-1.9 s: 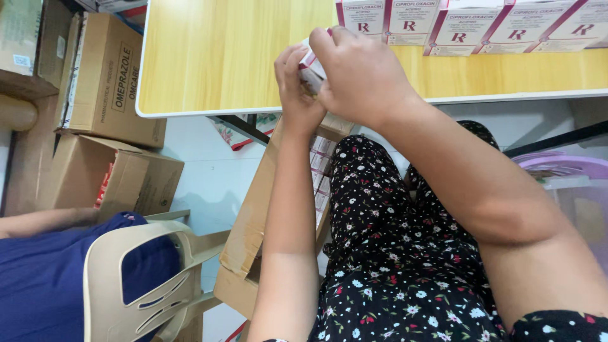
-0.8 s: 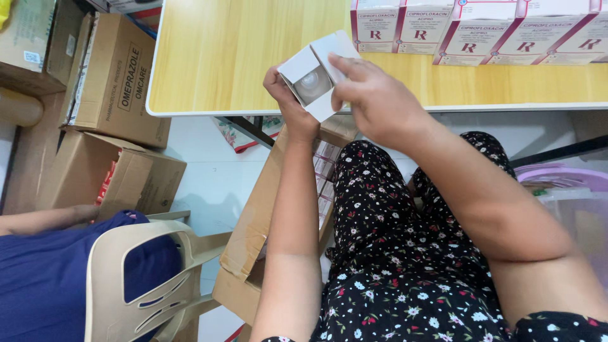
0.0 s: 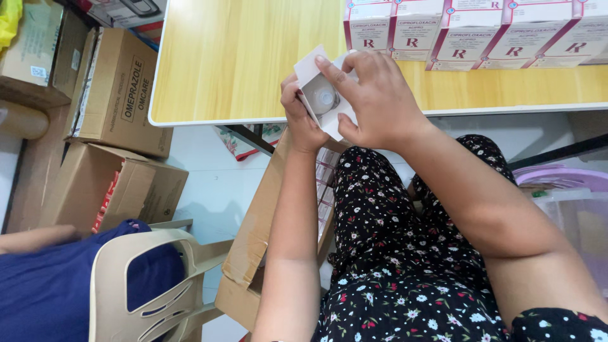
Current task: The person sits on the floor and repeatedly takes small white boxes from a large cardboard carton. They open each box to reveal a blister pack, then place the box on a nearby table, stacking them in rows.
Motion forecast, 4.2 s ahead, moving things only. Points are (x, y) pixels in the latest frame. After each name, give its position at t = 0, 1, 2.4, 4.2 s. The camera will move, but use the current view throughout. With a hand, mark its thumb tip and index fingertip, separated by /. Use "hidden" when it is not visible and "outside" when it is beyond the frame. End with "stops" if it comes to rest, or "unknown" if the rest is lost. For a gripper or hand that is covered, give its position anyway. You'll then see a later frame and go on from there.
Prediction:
white and magenta medicine box: (323, 97) (333, 85) (321, 79) hidden
left hand: (346, 106)/(300, 81) (353, 105)/(310, 75) (338, 95)/(299, 71) (292, 223)/(278, 216)
right hand: (342, 115)/(319, 60) (361, 68)/(378, 39) (328, 114)/(325, 86) (314, 127)/(311, 106)

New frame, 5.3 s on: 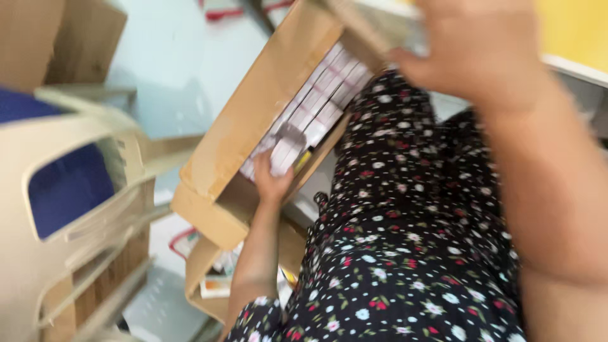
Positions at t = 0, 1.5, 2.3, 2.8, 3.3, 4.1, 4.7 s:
white and magenta medicine box: (285, 152) outside outside (481, 7) (486, 17) (466, 9) outside
clear plastic bottle: hidden hidden outside (457, 1) (461, 12) outside outside
left hand: (292, 165)/(273, 148) (460, 7)/outside (445, 19)/outside (465, 40)/outside (461, 43)/outside (461, 44)/outside (457, 37)/outside
right hand: (400, 55)/(426, 17) (475, 21)/outside (548, 22)/(542, 21) (478, 42)/outside (464, 59)/outside (589, 49)/outside (553, 43)/(577, 19)

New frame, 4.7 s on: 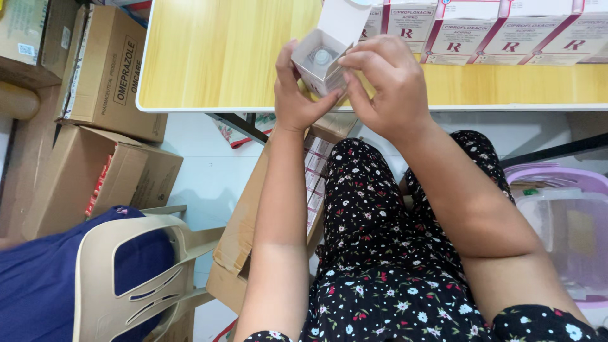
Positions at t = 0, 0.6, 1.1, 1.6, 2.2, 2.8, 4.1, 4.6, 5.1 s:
white and magenta medicine box: (321, 63) (322, 71) (317, 57) (267, 31) (311, 11) stops
white and magenta medicine box: hidden hidden hidden hidden hidden (295, 216) (285, 202) (260, 156) (310, 65)
left hand: (338, 89)/(295, 45) (338, 91)/(304, 48) (332, 80)/(303, 46) (297, 42)/(246, 26) (316, 44)/(268, 23) (300, 217)/(293, 210) (287, 207)/(277, 201) (252, 177)/(231, 168) (333, 83)/(291, 54)
right hand: (349, 75)/(344, 63) (334, 57)/(353, 12) (313, 85)/(309, 69) (353, 79)/(354, 70) (347, 90)/(350, 77) (308, 116)/(301, 97) (302, 110)/(303, 81) (285, 108)/(278, 78) (317, 91)/(333, 50)

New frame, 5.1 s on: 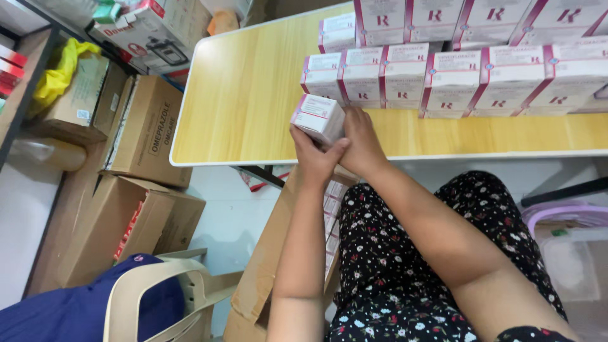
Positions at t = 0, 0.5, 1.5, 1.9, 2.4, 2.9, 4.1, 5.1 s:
white and magenta medicine box: (318, 120) (339, 136) (331, 139) (331, 142) (328, 142) (326, 138) (313, 127) (288, 35)
left hand: (339, 134)/(302, 111) (350, 142)/(323, 115) (346, 145)/(313, 122) (348, 143)/(315, 122) (349, 146)/(310, 119) (345, 143)/(307, 118) (335, 133)/(298, 117) (283, 36)/(269, 34)
right hand: (326, 140)/(338, 106) (349, 144)/(333, 115) (360, 139)/(344, 132) (346, 144)/(352, 134) (347, 155)/(353, 146) (355, 163)/(366, 142) (316, 161)/(313, 135) (339, 141)/(340, 135)

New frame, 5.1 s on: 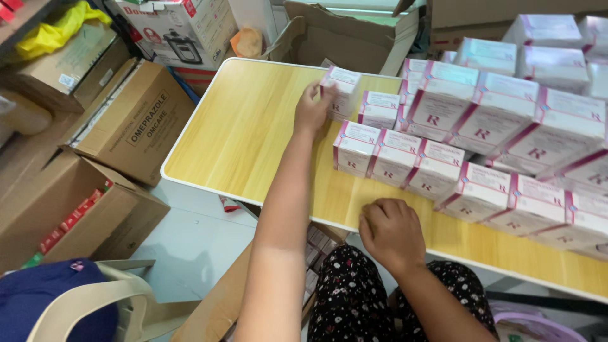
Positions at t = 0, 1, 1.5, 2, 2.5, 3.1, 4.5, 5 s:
white and magenta medicine box: (340, 91) (388, 84) (388, 84) (388, 84) (388, 84) hidden hidden hidden
white and magenta medicine box: hidden hidden hidden hidden hidden hidden (293, 267) (278, 277)
left hand: (333, 88)/(316, 79) (336, 96)/(359, 93) (327, 102)/(343, 97) (326, 103)/(338, 108) (328, 134)/(330, 128) (291, 282)/(282, 273) (289, 286)/(301, 269) (282, 289)/(274, 269)
right hand: (363, 218)/(366, 212) (361, 218)/(364, 207) (363, 219)/(365, 209) (363, 217)/(367, 206) (364, 214)/(371, 197) (370, 210)/(374, 192) unknown

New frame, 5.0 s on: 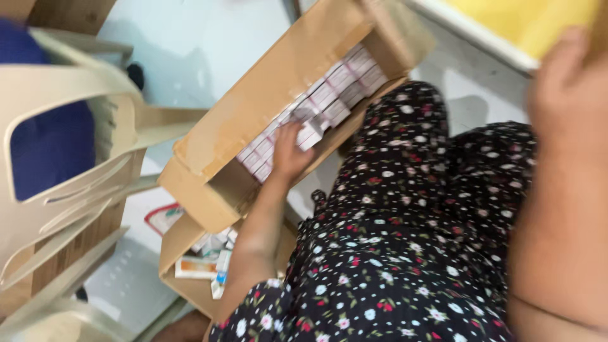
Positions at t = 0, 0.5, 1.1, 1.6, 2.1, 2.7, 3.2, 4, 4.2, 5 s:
white and magenta medicine box: (308, 133) (486, 21) outside (546, 16) (541, 18) (535, 26) (521, 20) (524, 30) (536, 27) (540, 9)
left hand: (311, 147)/(304, 124) (446, 66)/outside (526, 58)/outside (496, 50)/outside (504, 50)/outside (492, 54)/outside (483, 54)/outside (476, 62)/outside (480, 60)/outside (498, 59)/outside
right hand: (566, 63)/(579, 41) (523, 54)/(574, 5) (523, 71)/(553, 22) (607, 67)/outside (565, 62)/outside outside outside (586, 66)/outside (583, 46)/outside (516, 80)/(576, 38)

